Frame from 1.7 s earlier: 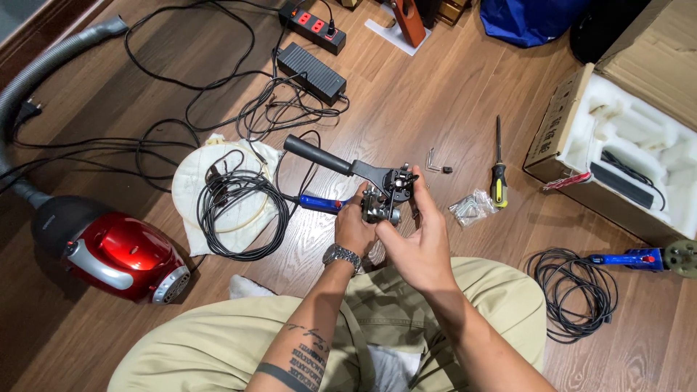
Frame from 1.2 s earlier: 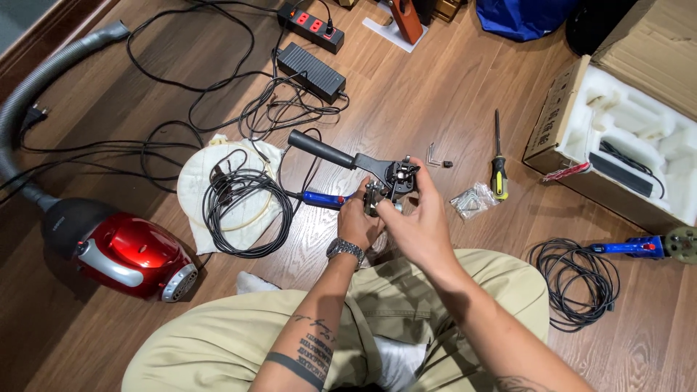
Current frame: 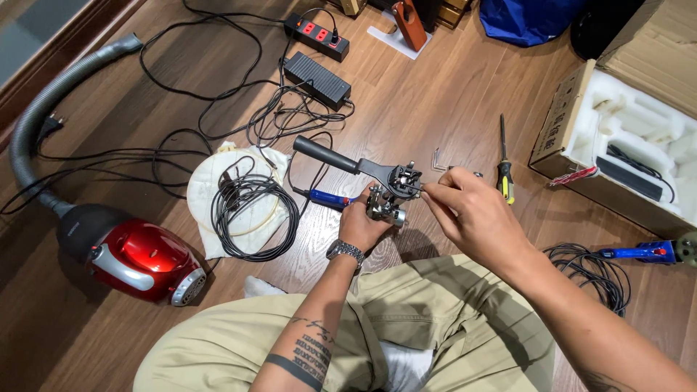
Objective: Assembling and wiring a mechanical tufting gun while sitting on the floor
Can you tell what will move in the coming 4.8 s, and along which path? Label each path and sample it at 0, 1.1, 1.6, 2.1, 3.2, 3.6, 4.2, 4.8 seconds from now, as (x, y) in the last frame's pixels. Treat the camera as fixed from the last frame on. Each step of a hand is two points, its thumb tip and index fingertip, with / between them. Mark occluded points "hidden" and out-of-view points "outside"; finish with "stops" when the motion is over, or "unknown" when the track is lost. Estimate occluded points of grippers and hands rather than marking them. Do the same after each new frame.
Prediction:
tufting gun with black handle and blue grip: (383, 193) (383, 205) (381, 210) stops
black hex key: (414, 188) (441, 177) (417, 168) hidden hidden hidden (397, 179) (398, 182)
left hand: (393, 220)/(374, 183) (435, 199)/(440, 173) (402, 178)/(408, 172) (391, 182)/(394, 175) (389, 185)/(387, 178) (388, 187)/(389, 173) (387, 189)/(389, 184) (389, 189)/(395, 179)
right hand: (431, 199)/(422, 193) (422, 206)/(418, 202) (429, 175)/(419, 165) (408, 177)/(403, 172) (399, 185)/(388, 178) (397, 180)/(387, 170) (400, 187)/(392, 181) (403, 189)/(398, 191)

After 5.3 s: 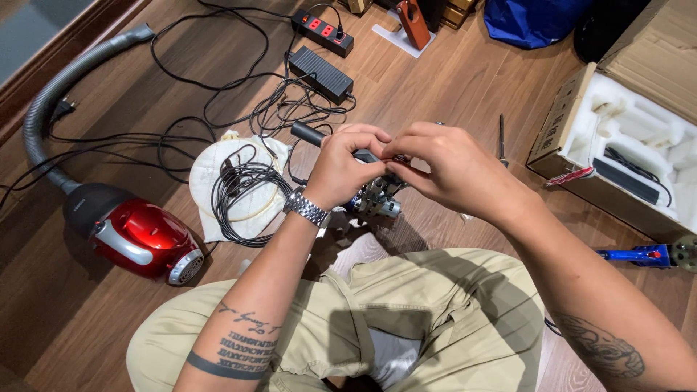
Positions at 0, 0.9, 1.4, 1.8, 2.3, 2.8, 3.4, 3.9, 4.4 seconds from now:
black hex key: (396, 159) (402, 151) (406, 146) (427, 142) (432, 149) (431, 152) (427, 161) (421, 165) (419, 165)
left hand: (393, 166)/(387, 162) (392, 167)/(382, 159) (389, 175)/(390, 159) (381, 172)/(388, 166) (384, 167)/(393, 156) (380, 178)/(393, 158) stops
right hand: (396, 166)/(389, 161) (392, 163)/(383, 157) (411, 145)/(394, 129) (440, 133)/(433, 109) (447, 140)/(439, 119) (443, 148)/(433, 126) (438, 154)/(429, 135) (430, 160)/(421, 140) (429, 159)/(419, 140)

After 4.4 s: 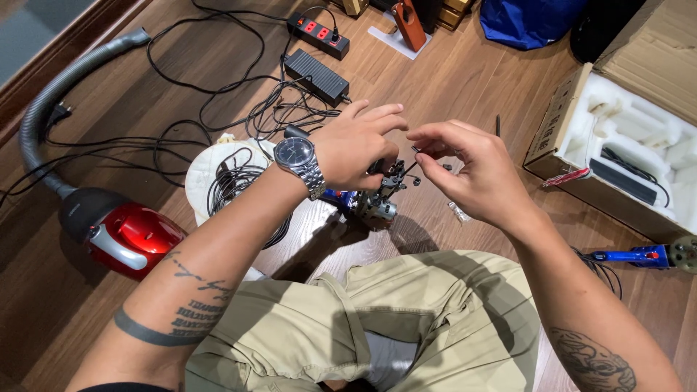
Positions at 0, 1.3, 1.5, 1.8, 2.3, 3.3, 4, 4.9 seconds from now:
tufting gun with black handle and blue grip: (376, 189) (376, 189) (376, 189) (376, 189) (376, 189) (376, 189) (376, 189) (357, 182)
black hex key: (412, 164) (410, 158) (409, 157) (410, 156) (415, 156) (437, 129) hidden (400, 179)
left hand: (375, 180)/(377, 169) (370, 177)/(375, 169) (373, 178)/(378, 166) (379, 175)/(376, 165) (386, 168)/(379, 162) (413, 105)/(417, 91) (376, 105)/(377, 105) (382, 190)/(376, 183)
right hand: (421, 158)/(410, 140) (418, 151)/(408, 128) (420, 150)/(408, 128) (420, 149)/(410, 126) (426, 148)/(417, 127) (442, 130)/(440, 132) (444, 149)/(439, 143) (406, 183)/(399, 175)

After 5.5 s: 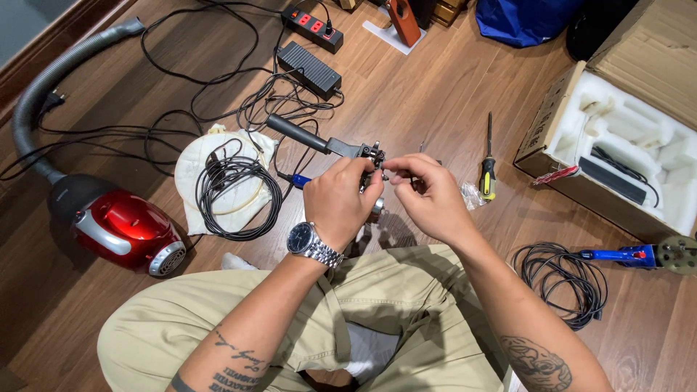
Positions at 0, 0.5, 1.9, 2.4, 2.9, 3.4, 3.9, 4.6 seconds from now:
black hex key: (392, 173) (401, 168) (391, 168) (390, 160) (384, 155) (380, 155) (381, 159) (379, 151)
right hand: (402, 182)/(384, 168) (406, 171)/(407, 150) (397, 163)/(400, 149) (392, 161)/(394, 150) (386, 159)/(388, 152) (384, 161)/(384, 153) (385, 169)/(376, 151) (384, 165)/(379, 148)

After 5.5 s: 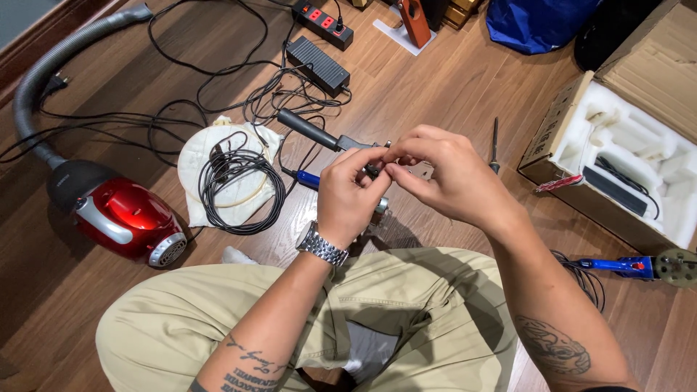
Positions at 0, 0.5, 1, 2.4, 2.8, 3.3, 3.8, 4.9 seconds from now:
left hand: (387, 172)/(391, 154) (385, 168)/(389, 156) (385, 173)/(386, 149) (386, 170)/(387, 153) (386, 183)/(378, 164) stops
right hand: (396, 173)/(388, 167) (389, 168)/(387, 162) (409, 162)/(391, 160) (415, 163)/(414, 170) (403, 170)/(395, 159) (400, 166)/(399, 172) (411, 166)/(399, 164) (402, 176)/(391, 155)

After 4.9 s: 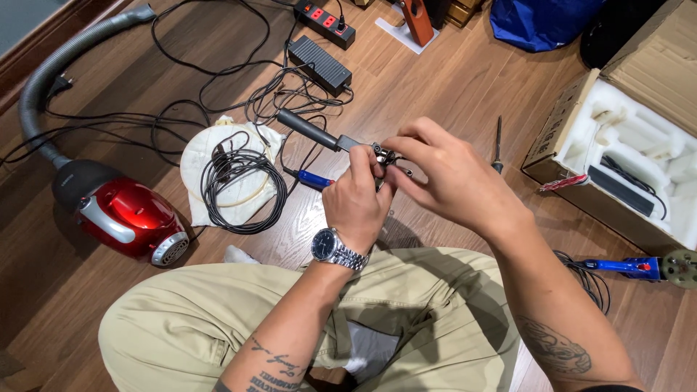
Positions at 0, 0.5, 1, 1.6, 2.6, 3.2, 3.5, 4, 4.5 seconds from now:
black hex key: (400, 161) hidden hidden hidden (392, 167) (385, 156) (444, 157) hidden hidden
small black screw: hidden hidden hidden hidden hidden hidden (411, 173) (433, 144) (433, 170)
left hand: (387, 176)/(373, 166) (390, 178)/(373, 165) (391, 176)/(372, 163) (390, 175)/(374, 163) (383, 176)/(369, 150) (389, 179)/(372, 149) (408, 182)/(382, 159) (419, 162)/(388, 128) (376, 131)/(348, 105)
right hand: (399, 172)/(388, 152) (405, 164)/(401, 165) (397, 157)/(385, 158) (405, 160)/(394, 166) (395, 171)/(385, 165) (401, 171)/(386, 165) (447, 156)/(441, 146) (445, 146)/(439, 144) (438, 173)/(436, 169)

